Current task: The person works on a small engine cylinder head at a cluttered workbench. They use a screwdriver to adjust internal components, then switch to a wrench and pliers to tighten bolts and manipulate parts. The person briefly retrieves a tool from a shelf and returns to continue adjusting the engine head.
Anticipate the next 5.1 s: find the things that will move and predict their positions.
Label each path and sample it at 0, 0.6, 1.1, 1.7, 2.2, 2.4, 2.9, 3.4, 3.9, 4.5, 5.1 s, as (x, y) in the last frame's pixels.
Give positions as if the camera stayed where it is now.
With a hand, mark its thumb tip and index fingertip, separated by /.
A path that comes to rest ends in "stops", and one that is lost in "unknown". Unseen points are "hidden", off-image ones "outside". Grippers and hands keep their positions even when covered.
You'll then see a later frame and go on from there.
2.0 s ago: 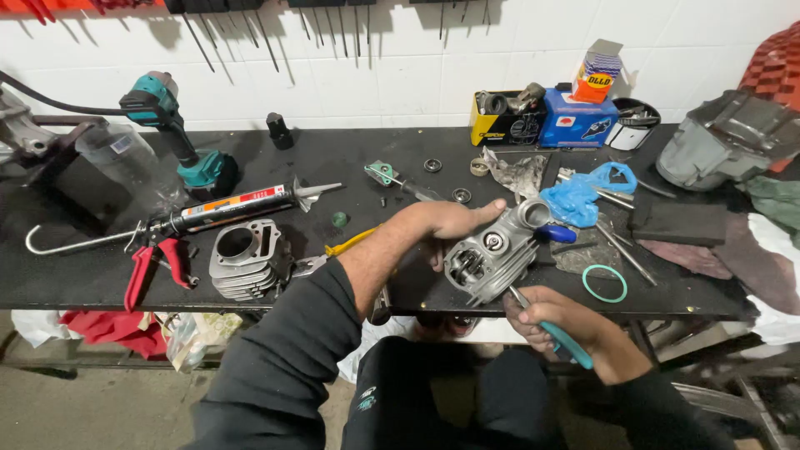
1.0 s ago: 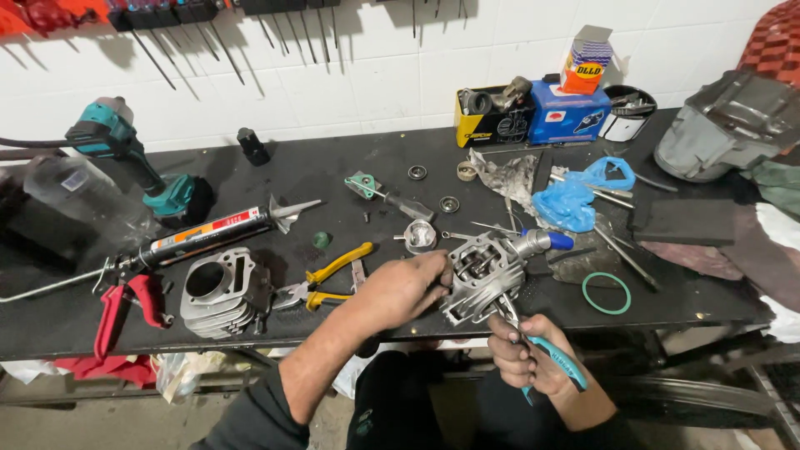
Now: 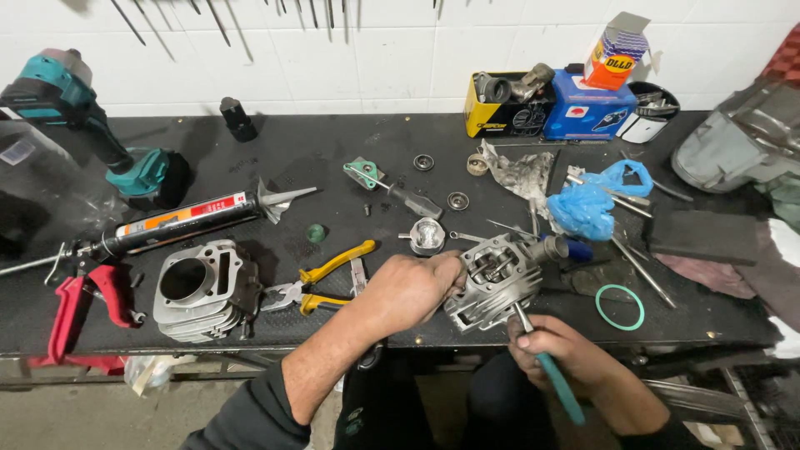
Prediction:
teal-handled pliers: (541, 352) (541, 359) (538, 356) (541, 359) (545, 358) (547, 360) (547, 349) (538, 333) (538, 347) stops
right hand: (526, 338)/(523, 342) (522, 350)/(523, 354) (515, 348)/(519, 353) (522, 349)/(528, 334) (524, 353)/(551, 333) (526, 350)/(548, 328) (532, 347)/(553, 325) (538, 345)/(551, 327) (525, 347)/(540, 317) (518, 348)/(544, 325) (517, 346)/(534, 328)

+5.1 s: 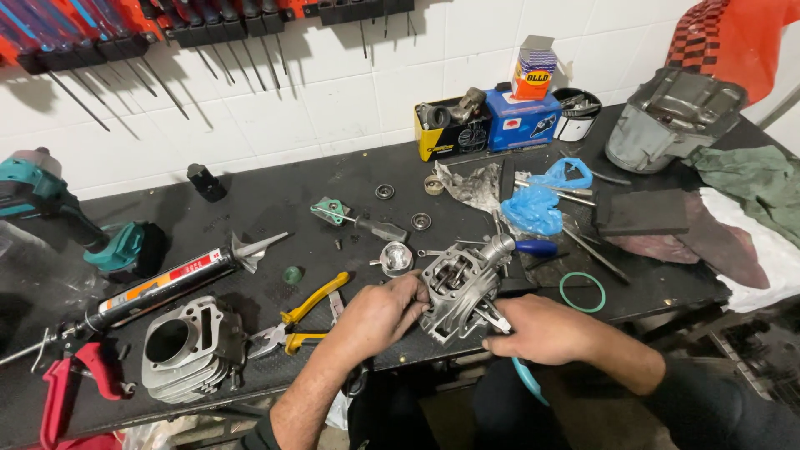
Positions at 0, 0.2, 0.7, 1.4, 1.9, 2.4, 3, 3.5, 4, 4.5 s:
silver engine cylinder head: (460, 289) (459, 289) (460, 289) (461, 291) (458, 292) (446, 306) (442, 309) stops
teal-handled pliers: (511, 345) (510, 347) (511, 345) (511, 349) (504, 352) (474, 388) (472, 390) stops
left hand: (424, 308)/(417, 296) (424, 308)/(417, 295) (425, 307)/(416, 296) (424, 311)/(416, 299) (418, 309)/(412, 297) (401, 320)/(394, 309) stops
right hand: (490, 345)/(505, 325) (489, 345)/(503, 328) (489, 344)/(498, 332) (492, 350)/(488, 344) (487, 349)/(488, 348) (458, 377)/(459, 374) (459, 381)/(467, 383) (459, 384)/(457, 383) (458, 381)/(452, 383) (466, 375)/(454, 378)

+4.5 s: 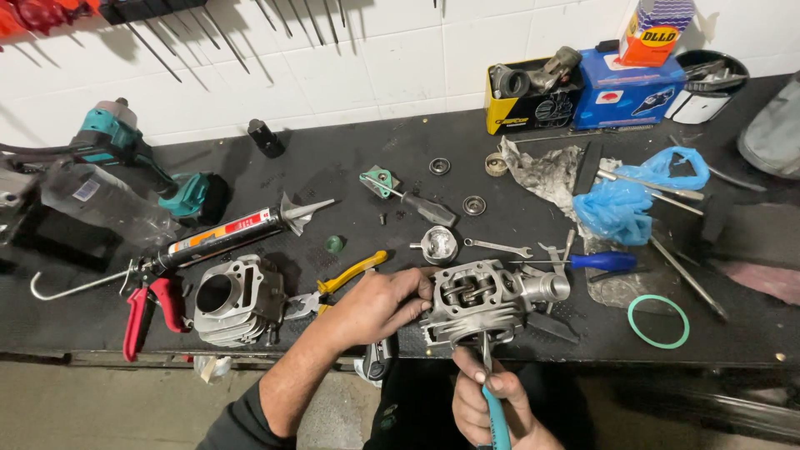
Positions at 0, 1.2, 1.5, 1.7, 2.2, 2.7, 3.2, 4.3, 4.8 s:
teal-handled pliers: (492, 394) (493, 386) (491, 385) (495, 385) (496, 382) (501, 370) (503, 375) (475, 402) (477, 402)
right hand: (494, 381)/(481, 378) (502, 382)/(485, 380) (503, 384)/(485, 382) (506, 385)/(488, 382) (510, 381)/(492, 379) (519, 372)/(501, 375) (517, 360)/(500, 371) (471, 380)/(471, 382) (468, 381)/(467, 377)

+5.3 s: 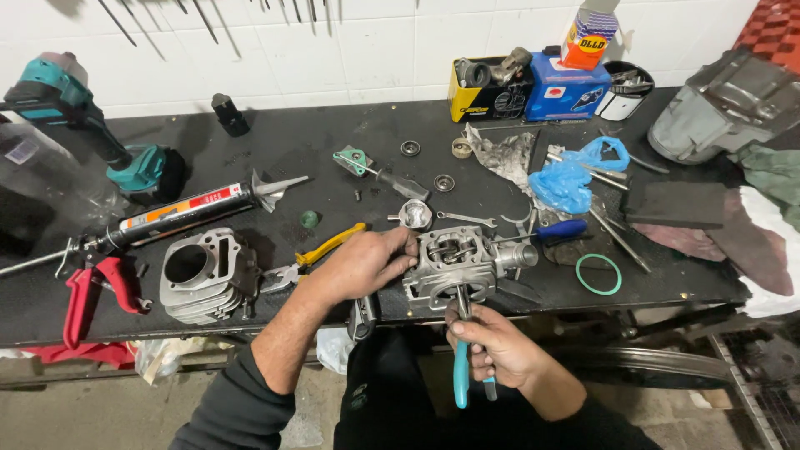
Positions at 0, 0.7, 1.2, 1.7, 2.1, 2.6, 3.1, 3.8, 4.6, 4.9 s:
silver engine cylinder head: (455, 264) (455, 264) (454, 263) (451, 280) (453, 274) (446, 266) (448, 271) (430, 283) stops
teal-handled pliers: (464, 342) (478, 338) (479, 345) (604, 313) (564, 199) (543, 200) stops
metal feeler gauge set: (518, 290) (518, 290) (518, 290) (518, 290) (518, 290) (518, 290) (531, 262) (443, 405) (396, 323) (393, 317)
left hand: (412, 263)/(408, 250) (414, 261)/(410, 247) (412, 262)/(408, 250) (413, 287)/(401, 276) (448, 320)/(425, 245) (476, 297)/(430, 235) (467, 288)/(437, 236) (412, 368)/(400, 369) (388, 334)/(380, 323) (394, 323)/(385, 318)
right hand: (456, 327)/(452, 326) (457, 325)/(455, 324) (468, 335)/(455, 333) (610, 322)/(596, 301) (572, 205)/(565, 185) (535, 250)/(525, 229) (560, 260)/(548, 243) (442, 375)/(448, 385) (487, 366)/(478, 358) (492, 380)/(485, 369)

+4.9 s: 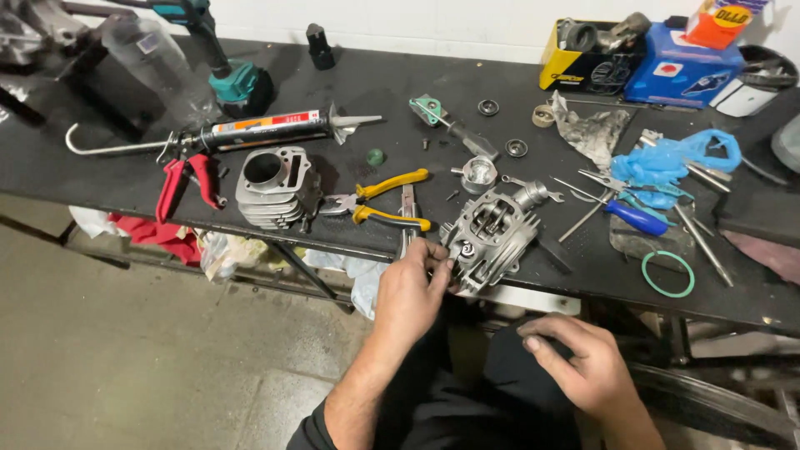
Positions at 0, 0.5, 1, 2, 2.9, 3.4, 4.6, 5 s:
metal feeler gauge set: (446, 260) (451, 261) (446, 262) (447, 264) (425, 371) (454, 389) (429, 409) (429, 425)
left hand: (448, 263)/(440, 257) (459, 260)/(451, 255) (453, 254)/(449, 256) (458, 253)/(451, 253) (446, 330)/(449, 324) (440, 385)/(432, 336) (441, 352)/(428, 359) (453, 376)/(425, 373)
right hand: (531, 343)/(527, 331) (536, 351)/(531, 338) (550, 287)/(548, 275) (484, 271)/(492, 234) (451, 344)/(452, 315) (484, 337)/(481, 327) (465, 381)/(456, 365) (459, 389)/(448, 380)

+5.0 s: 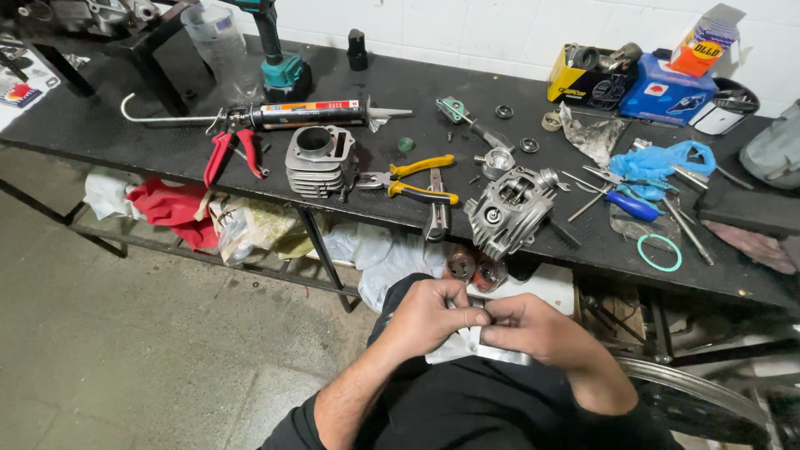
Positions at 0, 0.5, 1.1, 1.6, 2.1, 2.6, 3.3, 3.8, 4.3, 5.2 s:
silver engine cylinder head: (511, 210) (511, 210) (511, 210) (514, 211) (507, 209) (508, 208) (507, 209) (508, 213) (510, 209) (525, 226)
metal feeler gauge set: (472, 342) (478, 307) (461, 269) (485, 265) (482, 266) (483, 267) (464, 259) (469, 264) (426, 173) (448, 129)
left hand: (485, 318)/(459, 319) (477, 310)/(474, 293) (472, 235)/(470, 239) (492, 222)/(482, 214) (485, 223)/(475, 225) (490, 223)/(481, 224) (482, 223)/(476, 226) (484, 228)/(477, 228) (426, 178)/(423, 164) (448, 126)/(458, 112)
right hand: (487, 338)/(474, 333) (482, 310)/(481, 310) (561, 231)/(564, 226) (522, 200)/(525, 195) (524, 199)/(525, 197) (522, 199)/(520, 197) (520, 199)/(519, 199) (518, 200)/(516, 200) (509, 216)/(522, 188) (558, 251)/(540, 212)

